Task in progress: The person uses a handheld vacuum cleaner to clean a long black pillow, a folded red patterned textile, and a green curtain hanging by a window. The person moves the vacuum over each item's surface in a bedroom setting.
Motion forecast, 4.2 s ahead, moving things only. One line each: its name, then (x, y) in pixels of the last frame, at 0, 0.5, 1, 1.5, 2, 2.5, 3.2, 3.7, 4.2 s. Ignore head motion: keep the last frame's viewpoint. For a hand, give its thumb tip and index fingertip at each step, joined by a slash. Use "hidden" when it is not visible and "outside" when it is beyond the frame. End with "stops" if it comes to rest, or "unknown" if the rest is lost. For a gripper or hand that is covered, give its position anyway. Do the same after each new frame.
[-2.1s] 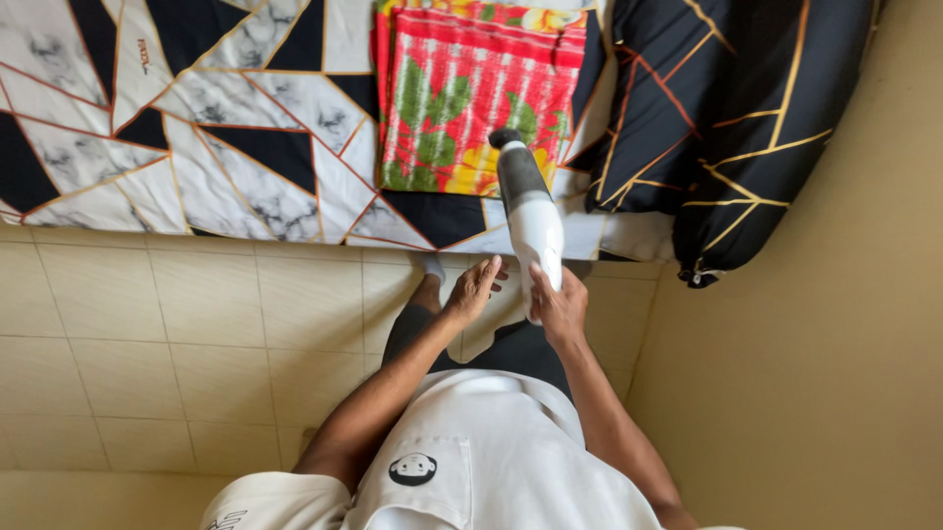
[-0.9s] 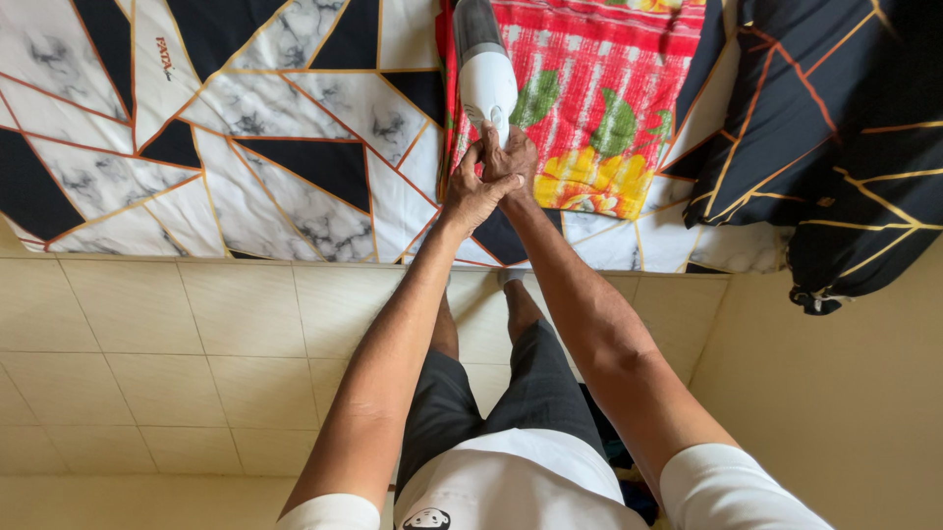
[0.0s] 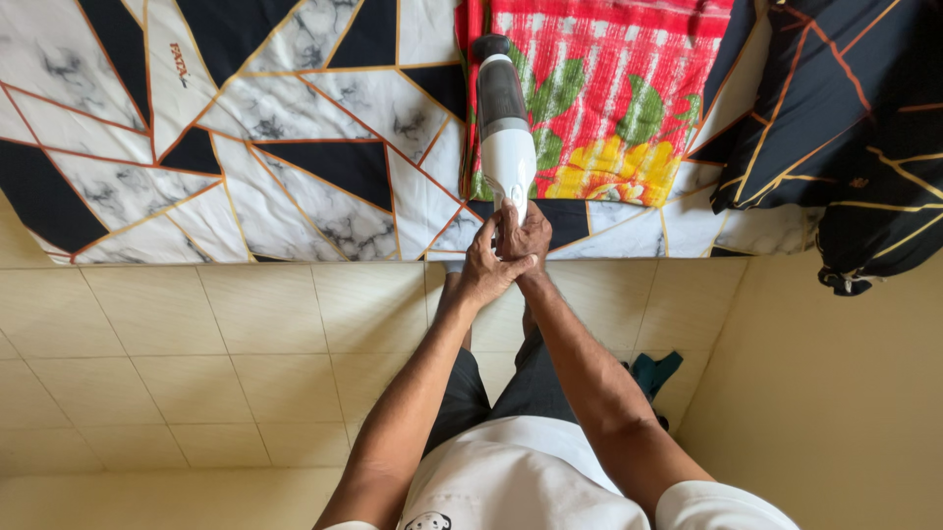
white handheld vacuum cleaner: (505, 137) (508, 156) (512, 187) (505, 249) (525, 121) (527, 79) (512, 196) (513, 151) (513, 87)
left hand: (537, 261)/(502, 208) (536, 274)/(504, 224) (541, 305)/(509, 252) (539, 360)/(503, 310) (551, 246)/(521, 193) (554, 200)/(526, 147) (544, 319)/(508, 259) (539, 267)/(506, 213) (539, 206)/(509, 152)
right hand: (507, 196)/(504, 207) (509, 210)/(505, 228) (513, 242)/(510, 254) (510, 303)/(509, 314) (526, 183)/(527, 203) (527, 136)/(526, 161) (515, 260)/(514, 262) (515, 204)/(511, 214) (513, 139)/(512, 164)

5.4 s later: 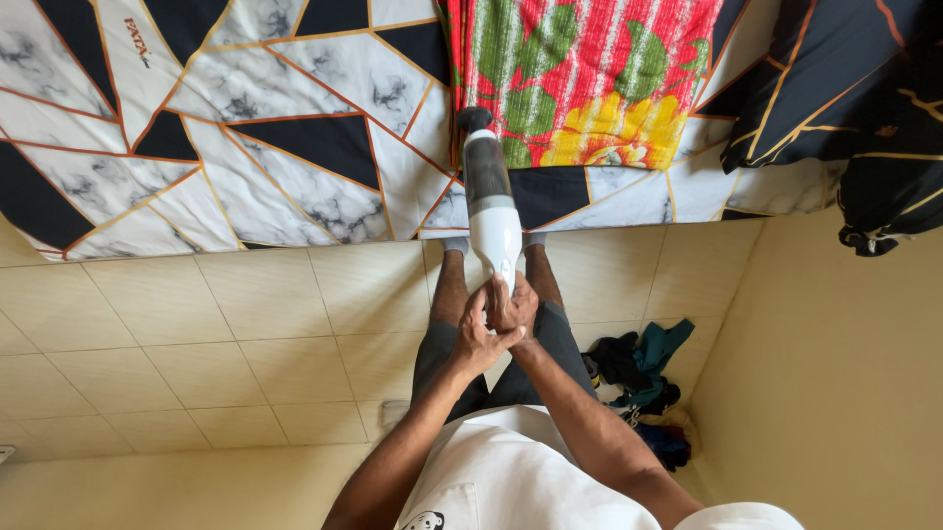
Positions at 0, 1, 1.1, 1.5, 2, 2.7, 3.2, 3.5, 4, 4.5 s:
white handheld vacuum cleaner: (494, 215) (526, 195) (531, 150) (536, 25) (535, 105) (524, 224) (536, 229) (579, 97) (583, 63) (575, 138)
left hand: (525, 330)/(493, 277) (556, 328)/(522, 268) (557, 283)/(524, 222) (559, 173)/(530, 110) (555, 241)/(520, 181) (551, 346)/(515, 290) (565, 358)/(527, 299) (600, 241)/(566, 174) (604, 204)/(568, 145) (599, 271)/(560, 211)
right hand: (492, 282)/(495, 270) (530, 265)/(527, 271) (531, 217)/(533, 216) (532, 98)/(530, 120) (531, 170)/(527, 188) (529, 283)/(523, 296) (543, 295)/(542, 289) (574, 169)/(571, 183) (577, 133)/(575, 148) (572, 202)/(566, 216)

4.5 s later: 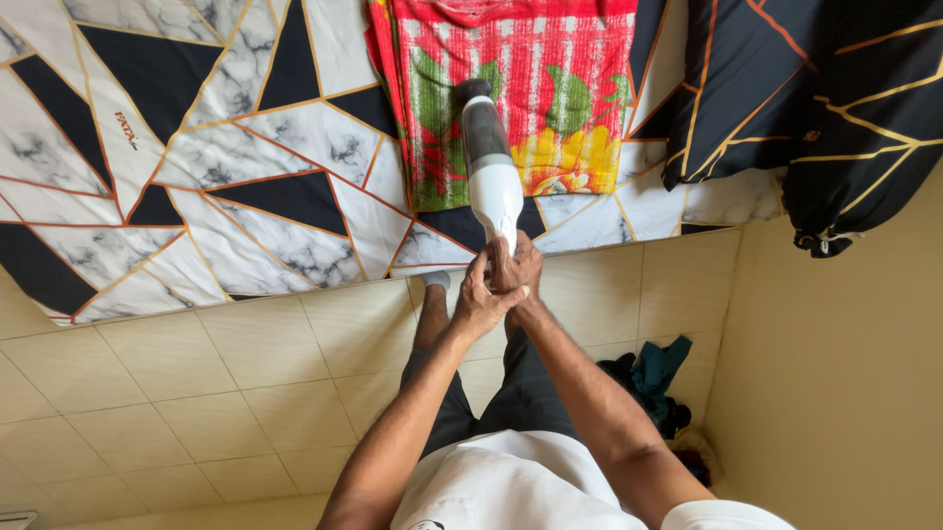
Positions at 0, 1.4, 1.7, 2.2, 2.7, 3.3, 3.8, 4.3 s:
white handheld vacuum cleaner: (494, 172) (527, 122) (529, 106) (528, 198) (528, 266) (566, 191) (578, 119) (571, 237)
left hand: (529, 292)/(492, 240) (559, 247)/(520, 192) (563, 231)/(523, 177) (563, 318)/(525, 262) (563, 382)/(523, 328) (595, 325)/(555, 260) (606, 246)/(563, 188) (601, 359)/(559, 301)
right hand: (499, 230)/(500, 243) (530, 184)/(533, 194) (533, 163)/(535, 183) (533, 257)/(530, 268) (535, 320)/(531, 328) (562, 268)/(561, 255) (579, 180)/(579, 191) (573, 299)/(572, 297)

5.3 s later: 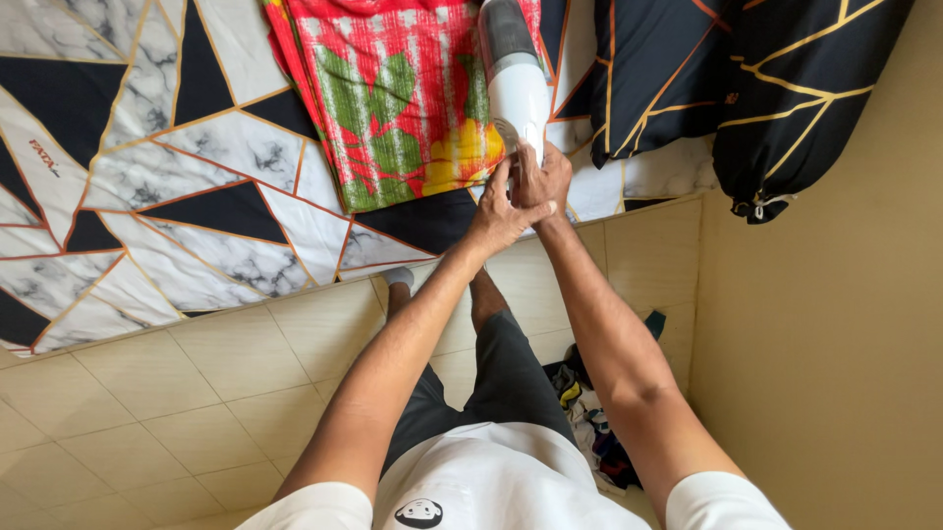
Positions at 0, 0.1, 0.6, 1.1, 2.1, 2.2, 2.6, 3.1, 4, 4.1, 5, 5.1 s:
white handheld vacuum cleaner: (517, 78) (520, 73) (523, 155) (531, 225) (571, 96) (572, 117) (562, 222) (496, 195) (436, 156) (440, 157) (546, 108) (529, 115)
folded red floral textile: (417, 85) (417, 85) (417, 85) (417, 85) (417, 85) (417, 85) (417, 85) (417, 85) (424, 102) (416, 99) (405, 116) (412, 78)
left hand: (553, 210)/(516, 153) (555, 208)/(516, 152) (557, 281)/(519, 226) (566, 345)/(531, 287) (606, 229)/(564, 165) (606, 253)/(564, 188) (596, 346)/(559, 283) (485, 267)/(487, 260) (407, 177)/(418, 180) (408, 177)/(414, 175) (335, 19)/(364, 34) (349, 31)/(346, 49)
right hand: (524, 141)/(524, 159) (527, 139)/(526, 157) (530, 215)/(525, 226) (540, 281)/(537, 293) (573, 170)/(578, 162) (568, 198)/(579, 185) (568, 281)/(567, 283) (504, 262)/(501, 267) (445, 215)/(451, 216) (450, 220)/(454, 221) (532, 230)/(526, 221) (520, 226)/(514, 219)

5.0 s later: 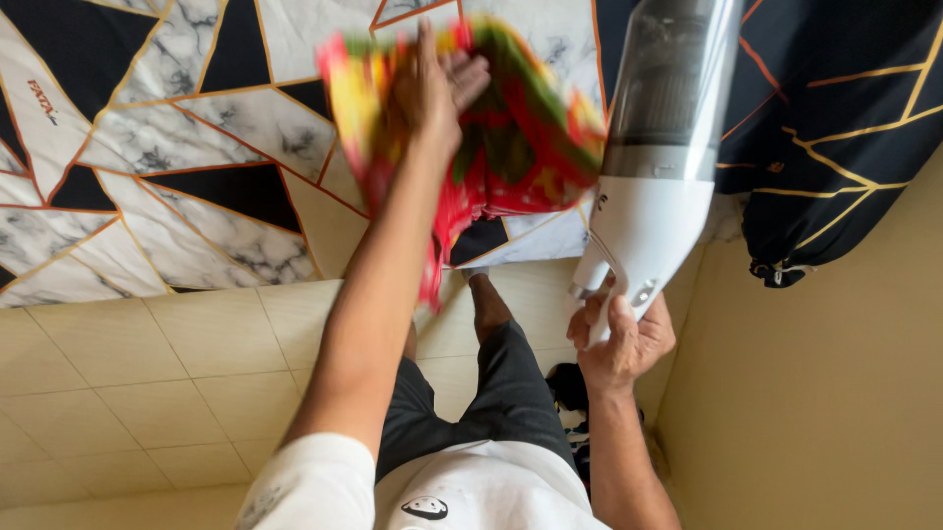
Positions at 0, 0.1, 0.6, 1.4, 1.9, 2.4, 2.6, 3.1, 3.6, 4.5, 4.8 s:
white handheld vacuum cleaner: (656, 177) (630, 177) (562, 189) (474, 158) (376, 99) (372, 206) (373, 231) (363, 283) (374, 236) (348, 104) (355, 135)
folded red floral textile: (469, 135) (478, 95) (464, 96) stops
left hand: (420, 26)/(439, 43) (424, 37)/(411, 51) (439, 187)/(425, 132) (413, 228)/(419, 229) (427, 230)/(389, 186) (431, 320)/(387, 265) (425, 333)/(386, 282) (421, 385)/(379, 330) (420, 345)/(380, 289) (398, 220)/(360, 161) (396, 249)/(360, 195)
right hand: (621, 296)/(609, 282) (603, 286)/(591, 274) (556, 266)/(550, 271) (486, 226)/(482, 237) (396, 162)/(402, 185) (390, 265)/(398, 277) (385, 289)/(392, 299) (376, 338)/(387, 342) (379, 293)/(394, 298) (364, 162)/(379, 178) (364, 202)/(382, 203)

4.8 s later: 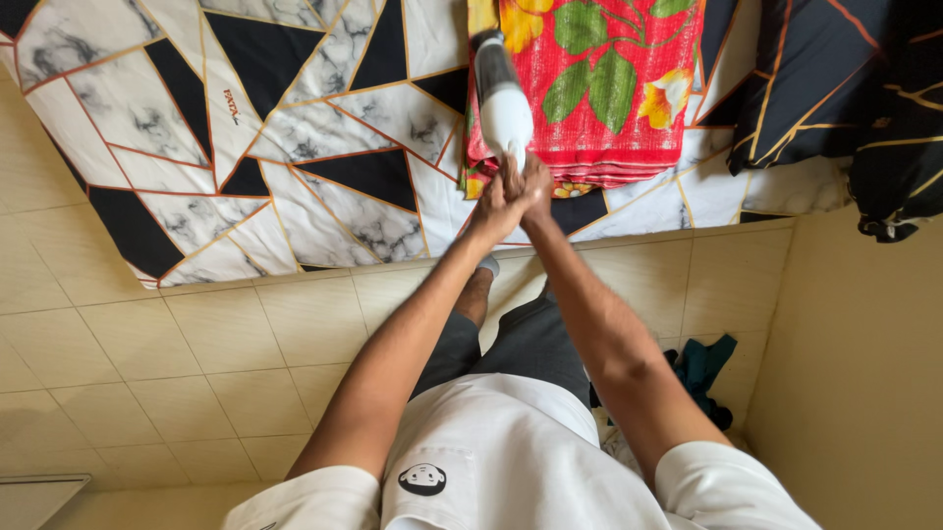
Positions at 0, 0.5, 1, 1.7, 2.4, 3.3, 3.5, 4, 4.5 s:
white handheld vacuum cleaner: (504, 99) (508, 199) (527, 178) (507, 29) (542, 116) (553, 203) (572, 130) (578, 56) (574, 163)
left hand: (537, 192)/(501, 153) (543, 295)/(511, 251) (562, 286)/(526, 239) (557, 126)/(519, 87) (578, 213)/(541, 169) (588, 313)/(552, 263) (604, 234)/(568, 188) (612, 156)/(576, 113) (608, 262)/(572, 217)
right hand: (505, 157)/(515, 162) (513, 249)/(513, 258) (534, 238)/(535, 243) (520, 82)/(525, 102) (548, 167)/(551, 175) (560, 261)/(558, 270) (576, 188)/(576, 197) (578, 112)/(577, 127) (580, 215)/(578, 227)

